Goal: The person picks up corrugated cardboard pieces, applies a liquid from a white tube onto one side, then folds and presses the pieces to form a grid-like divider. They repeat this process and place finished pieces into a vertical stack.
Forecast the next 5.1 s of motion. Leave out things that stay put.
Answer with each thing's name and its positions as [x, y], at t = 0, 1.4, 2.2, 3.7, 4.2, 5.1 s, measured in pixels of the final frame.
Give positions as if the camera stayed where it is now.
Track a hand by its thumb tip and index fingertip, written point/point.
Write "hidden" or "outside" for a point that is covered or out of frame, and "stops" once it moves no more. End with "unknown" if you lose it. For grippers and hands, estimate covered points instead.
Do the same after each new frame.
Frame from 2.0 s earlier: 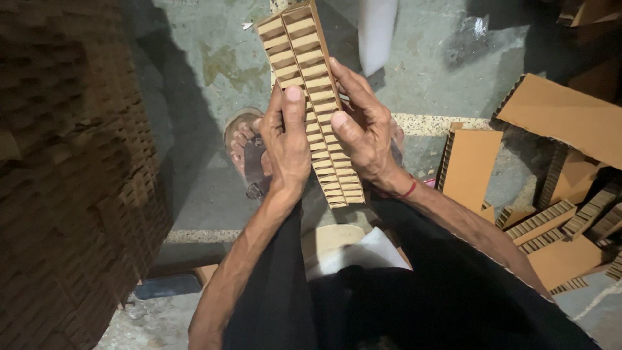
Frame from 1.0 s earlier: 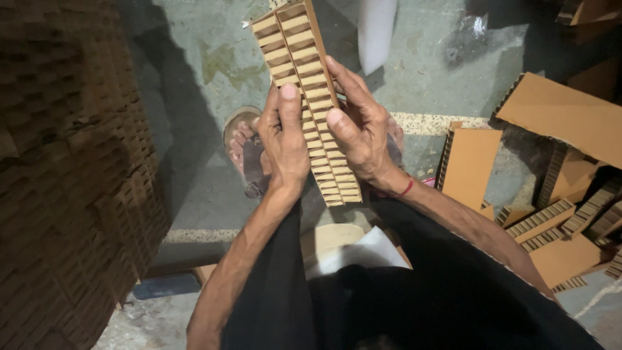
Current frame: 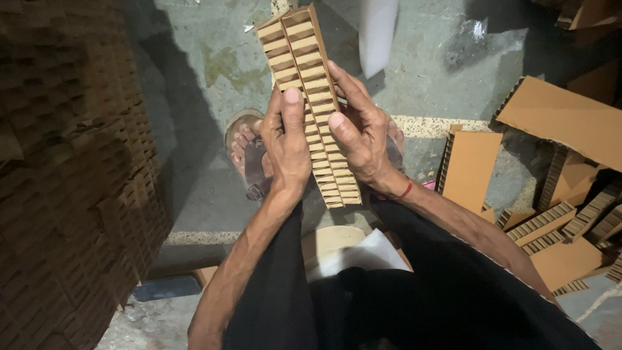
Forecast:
two-layer honeycomb cardboard block: [313, 108] [308, 114] [326, 113] [339, 117] stops
left hand: [292, 94]/[304, 74] [279, 98]/[286, 62] [314, 104]/[285, 59] [344, 130]/[307, 75] [341, 130]/[308, 78] [339, 127]/[307, 77]
right hand: [333, 119]/[333, 66] [331, 137]/[332, 75] [325, 129]/[345, 63] [358, 126]/[355, 82] stops

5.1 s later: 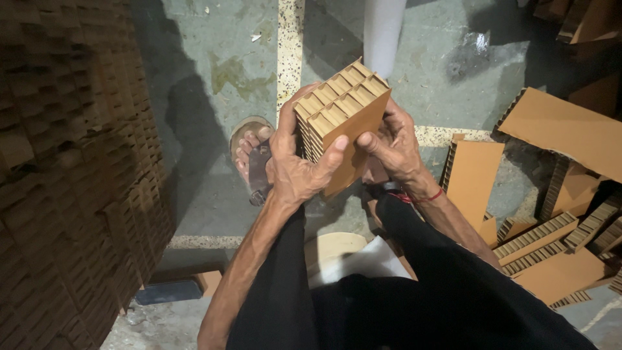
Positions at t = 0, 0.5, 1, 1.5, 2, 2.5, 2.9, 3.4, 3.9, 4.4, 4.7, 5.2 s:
two-layer honeycomb cardboard block: [341, 126] [340, 126] [340, 126] [339, 125] [338, 125] [338, 125] [338, 125] [306, 113] [282, 105] stops
left hand: [344, 137]/[314, 87] [344, 137]/[313, 87] [343, 136]/[313, 86] [343, 136]/[312, 85] [342, 134]/[311, 85] [342, 134]/[312, 86] [340, 133]/[312, 86] [273, 103]/[252, 84] [214, 102]/[214, 90] [217, 101]/[219, 90] stops
right hand: [360, 138]/[358, 95] [361, 136]/[358, 94] [360, 137]/[357, 93] [359, 137]/[356, 93] [359, 135]/[355, 94] [358, 135]/[355, 95] [358, 135]/[355, 94] [377, 123]/[376, 77] [356, 132]/[338, 121] [351, 135]/[339, 123] stops

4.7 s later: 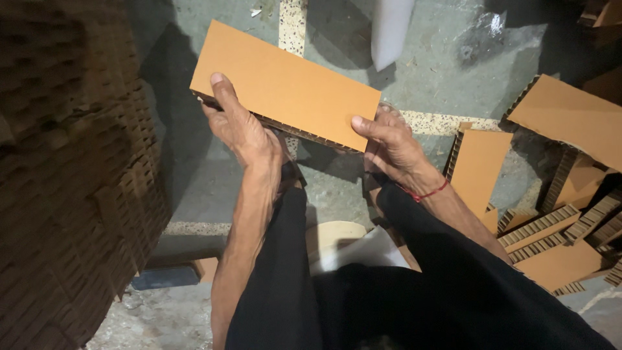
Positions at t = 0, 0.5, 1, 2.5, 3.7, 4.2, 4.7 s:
two-layer honeycomb cardboard block: [286, 87] [286, 87] [286, 89] [308, 83] [335, 93] [338, 96] [339, 98]
left hand: [215, 81]/[218, 71] [216, 81]/[219, 71] [216, 81]/[219, 71] [304, 87]/[273, 55] [337, 110]/[299, 54] [342, 114]/[305, 56] [342, 114]/[306, 57]
right hand: [355, 121]/[344, 103] [355, 122]/[344, 109] [354, 122]/[343, 105] [351, 155]/[345, 94] [357, 135]/[353, 80] [351, 136]/[352, 81] [351, 136]/[354, 82]

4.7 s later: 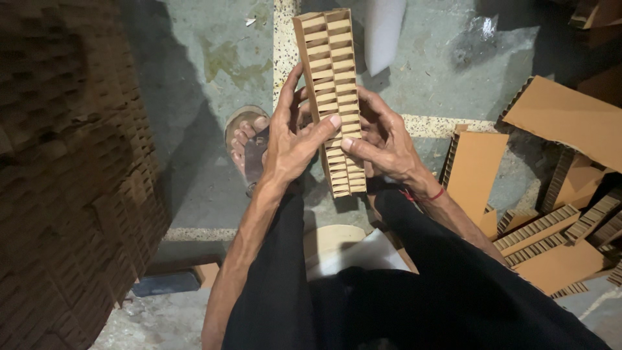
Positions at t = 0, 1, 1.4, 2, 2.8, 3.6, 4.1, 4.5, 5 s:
two-layer honeycomb cardboard block: [332, 103] [332, 117] [335, 118] [334, 119] [335, 120] [332, 131] stops
left hand: [336, 119]/[300, 63] [325, 113]/[297, 57] [328, 112]/[300, 59] [330, 113]/[300, 60] [330, 113]/[302, 61] [324, 108]/[297, 60] [325, 108]/[300, 62] [325, 108]/[301, 63] [319, 106]/[304, 63]
right hand: [346, 141]/[347, 87] [354, 123]/[352, 74] [347, 126]/[350, 71] [341, 124]/[350, 72] [343, 124]/[350, 73] [337, 126]/[345, 68] [337, 126]/[346, 71] [339, 128]/[346, 72] [359, 110]/[350, 76]

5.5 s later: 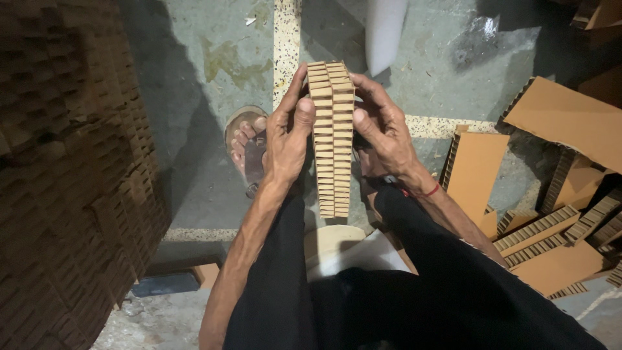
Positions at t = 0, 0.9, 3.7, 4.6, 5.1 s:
two-layer honeycomb cardboard block: [332, 136] [333, 137] [300, 149] [298, 143] [296, 139]
right hand: [355, 115]/[350, 79] [355, 117]/[349, 81] [336, 201]/[323, 144] [334, 215]/[323, 132] [324, 202]/[323, 127]

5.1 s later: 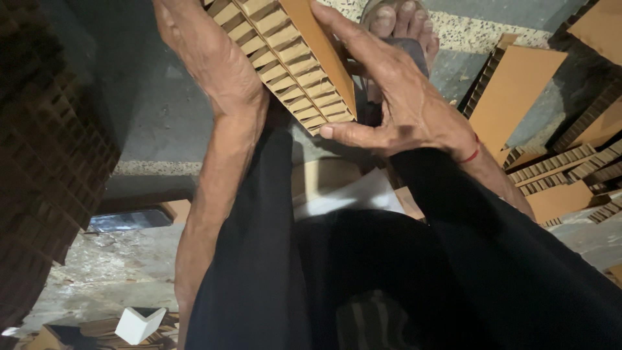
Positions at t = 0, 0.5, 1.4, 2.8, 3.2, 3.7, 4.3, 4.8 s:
two-layer honeycomb cardboard block: [282, 39] [283, 38] [345, 46] [319, 40] [312, 35] [312, 33] [312, 36] [318, 37]
left hand: outside outside [331, 7]/outside outside outside outside outside [303, 24]/outside
right hand: [322, 139]/[328, 19] [330, 150]/[334, 16] [382, 7]/[347, 33] [353, 37]/outside [313, 102]/outside [302, 101]/outside [324, 78]/outside [328, 73]/outside

